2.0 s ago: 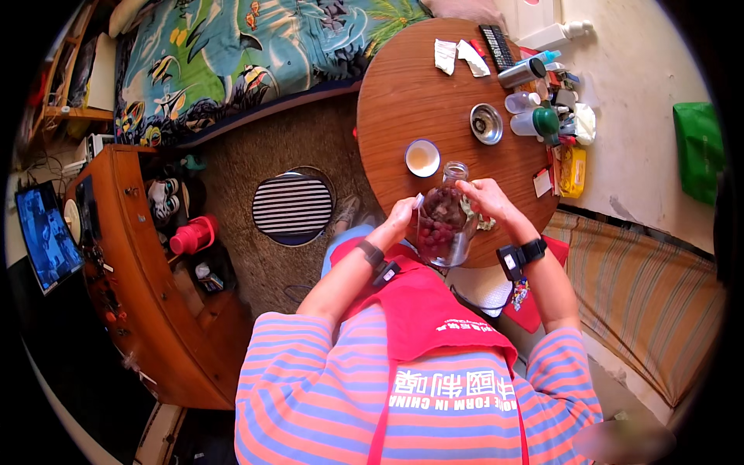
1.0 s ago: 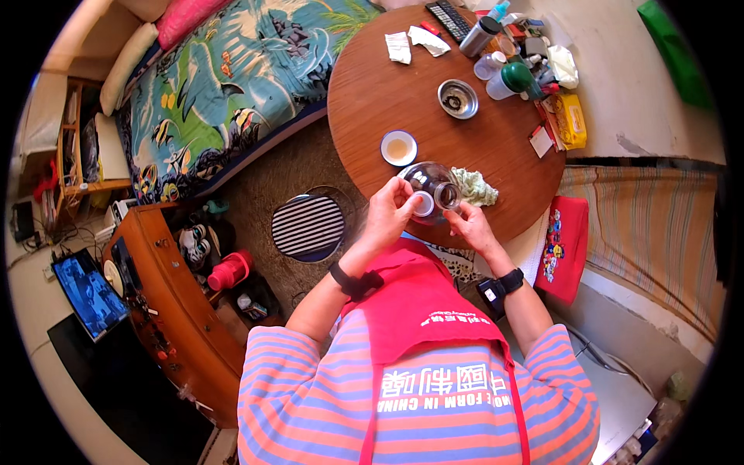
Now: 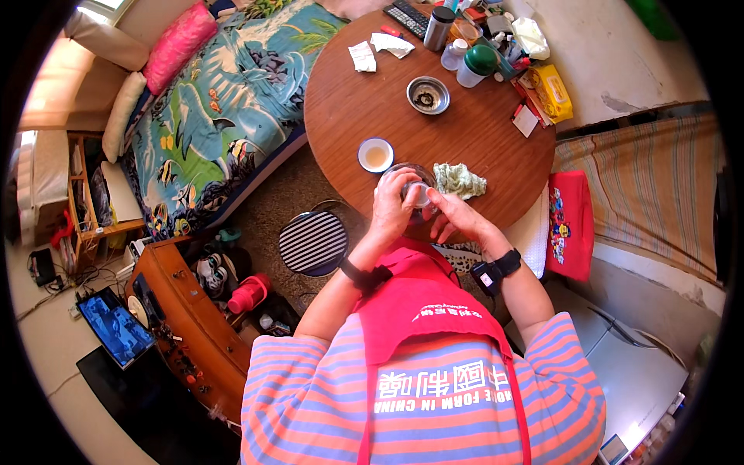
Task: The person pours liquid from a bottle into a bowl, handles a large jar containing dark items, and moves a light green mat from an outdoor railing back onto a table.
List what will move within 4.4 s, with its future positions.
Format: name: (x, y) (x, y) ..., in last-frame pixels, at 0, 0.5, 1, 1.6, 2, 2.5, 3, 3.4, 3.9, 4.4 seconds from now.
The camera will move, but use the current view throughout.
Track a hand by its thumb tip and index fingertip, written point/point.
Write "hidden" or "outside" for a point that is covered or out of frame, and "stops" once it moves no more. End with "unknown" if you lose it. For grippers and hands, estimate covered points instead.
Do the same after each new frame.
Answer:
glass jug of dark red fruit: (412, 186) (410, 184) (414, 190) (430, 187) (429, 187) (413, 191) (394, 185) (405, 186) (419, 187) (419, 187)
white bowl with blue rim: (375, 156) (375, 156) (375, 156) (375, 156) (375, 156) (375, 156) (365, 148) (392, 107) (552, 155) (606, 334)
left hand: (415, 186)/(414, 176) (417, 184)/(420, 176) (439, 178)/(432, 184) (440, 175)/(432, 177) (439, 179)/(433, 180) (370, 164)/(369, 170) (357, 154)/(361, 145) (375, 114)/(387, 105) (527, 135)/(541, 131) (598, 323)/(601, 310)
right hand: (432, 187)/(426, 211) (433, 186)/(425, 209) (436, 189)/(425, 207) (430, 224)/(422, 211) (427, 221)/(420, 208) (427, 205)/(428, 215) (407, 199)/(412, 211) (423, 206)/(430, 198) (602, 223)/(582, 163) (612, 368)/(620, 330)

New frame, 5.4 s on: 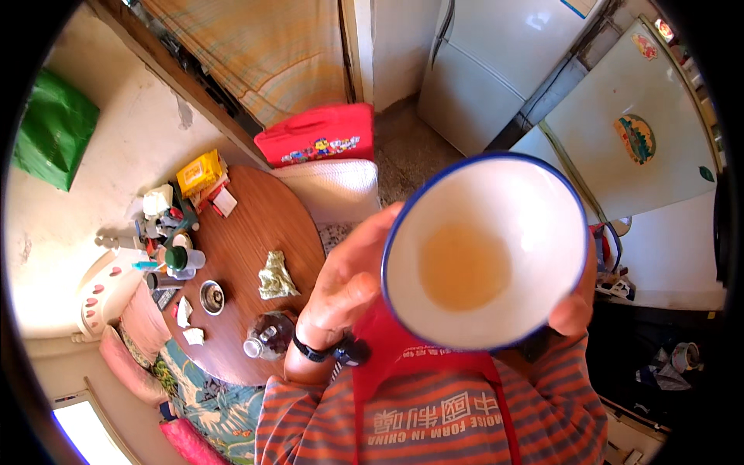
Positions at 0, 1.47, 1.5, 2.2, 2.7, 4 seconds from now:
white bowl with blue rim: (485, 251) (332, 201) (334, 190) (323, 214) (288, 243) (259, 259)
left hand: (374, 281)/(399, 207) (298, 321)/(298, 303) (301, 321)/(300, 304) (283, 346)/(282, 335) (280, 344)/(285, 337) (263, 370)/(269, 365)
right hand: (549, 348)/(524, 172) (385, 195)/(335, 179) (381, 179)/(335, 173) (334, 217)/(325, 205) (295, 249)/(288, 236) (258, 267)/(259, 264)

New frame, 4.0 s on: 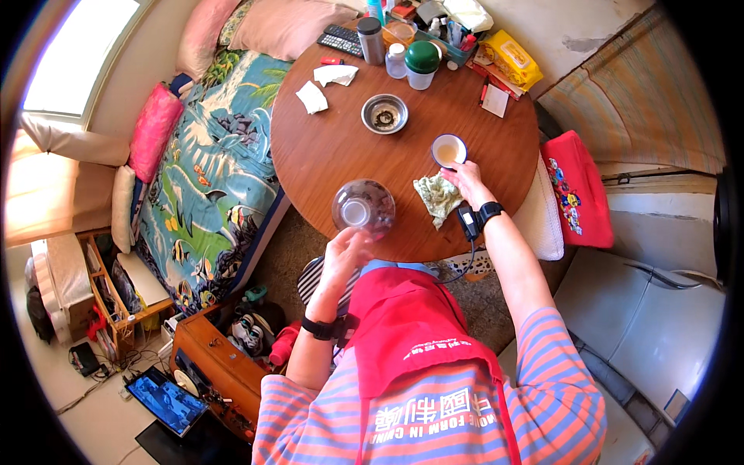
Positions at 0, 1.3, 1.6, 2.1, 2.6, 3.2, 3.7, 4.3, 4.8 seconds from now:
glass jug of dark red fruit: (364, 209) (306, 266) (327, 245) (392, 212) (387, 204) (398, 206) (421, 226) (413, 226) (403, 249)
white plastic stopper: (357, 213) (292, 273) (319, 252) (389, 212) (384, 203) (386, 202) (396, 210) (398, 213) (372, 248)
light green rag: (437, 196) (350, 220) (419, 205) (440, 196) (453, 190) (469, 192) stops
left hand: (362, 232)/(369, 233) (293, 286)/(304, 296) (311, 269)/(321, 280) (382, 225)/(386, 240) (380, 221)/(387, 233) (390, 225)/(397, 231) (413, 262)/(394, 257) (405, 229)/(396, 231) (378, 279)/(384, 272)
right hand: (451, 160)/(451, 158) (354, 218)/(348, 210) (416, 215)/(409, 209) (462, 228)/(468, 207) (461, 198)/(463, 191) (511, 234)/(514, 227) (575, 304)/(574, 300) (533, 289)/(530, 290) (441, 237)/(412, 242)

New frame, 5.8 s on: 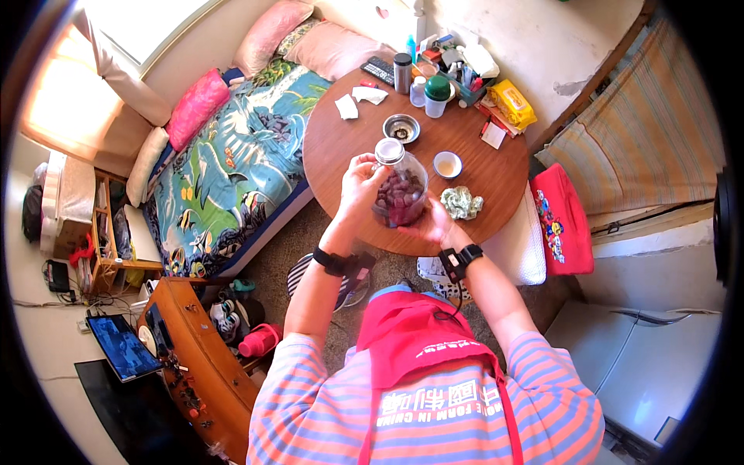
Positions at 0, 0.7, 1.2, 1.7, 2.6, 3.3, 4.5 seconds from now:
white plastic stopper: (389, 151) (396, 162) (396, 161) (407, 166) stops
white bowl with blue rim: (448, 165) (448, 165) (448, 165) (448, 165) (448, 165) (448, 165) (472, 159)
left hand: (387, 166)/(385, 173) (398, 173)/(396, 181) (402, 178)/(399, 180) (496, 290)/(491, 288) (552, 280)/(546, 281) (563, 315)/(558, 315) (593, 289)/(590, 288)
right hand: (425, 187)/(403, 190) (516, 251)/(513, 249) (566, 251)/(564, 264) (630, 273)/(627, 276) (636, 204)/(637, 215) (580, 196)/(570, 194) (505, 152)/(496, 152)

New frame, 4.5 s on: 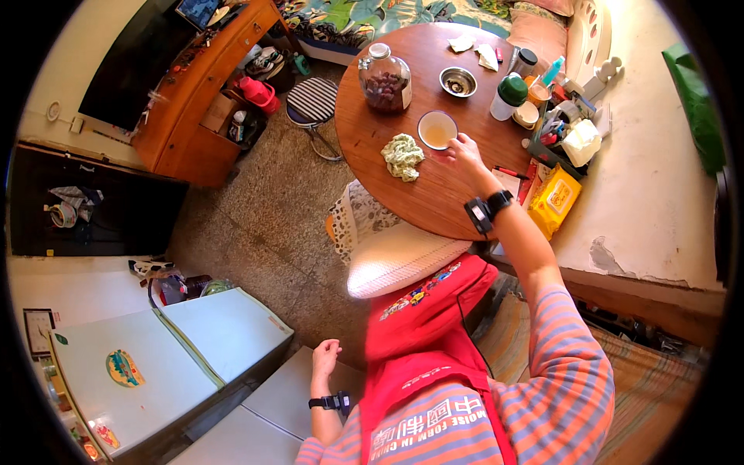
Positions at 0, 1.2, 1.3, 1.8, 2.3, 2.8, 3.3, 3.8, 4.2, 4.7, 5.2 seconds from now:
white bowl with blue rim: (437, 130) hidden hidden hidden hidden outside (452, 183) (452, 145) (452, 137) stops
orange striped curtain: (639, 384) (639, 384) (639, 384) (639, 384) (639, 384) (639, 384) (639, 384) (639, 384) (639, 384) (588, 459) outside
left hand: (334, 344)/(337, 342) (351, 307)/(352, 303) (345, 305)/(346, 302) (343, 309)/(344, 306) (343, 311)/(343, 309) (338, 312)/(339, 310) (328, 329)/(329, 328) (333, 355)/(333, 356) (339, 334)/(341, 333) (407, 362)/(410, 363) (460, 326)/(451, 320)

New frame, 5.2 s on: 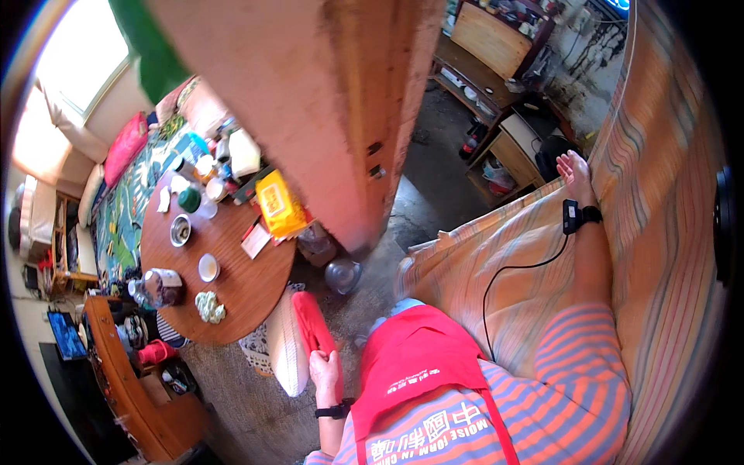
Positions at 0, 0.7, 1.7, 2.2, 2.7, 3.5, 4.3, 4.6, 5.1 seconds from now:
orange striped curtain: (622, 256) (582, 204) hidden hidden (434, 216) (497, 320) (521, 409) (470, 414) outside
black round cap: hidden hidden hidden hidden hidden (457, 121) (441, 281) (400, 348) (284, 425)
left hand: (333, 352)/(324, 356) (339, 337)/(321, 339) (413, 208)/(404, 214) (437, 172)/(433, 180) (466, 175)/(467, 182) (433, 193)/(425, 203) (517, 400)/(483, 415) outside outside
right hand: (570, 150)/(566, 150) (607, 116)/(604, 113) (529, 107)/(526, 109) (492, 83)/(498, 83) (492, 83)/(496, 77) (463, 125)/(451, 123) (447, 277)/(434, 283) (408, 345)/(394, 352) (273, 418)/(281, 429)

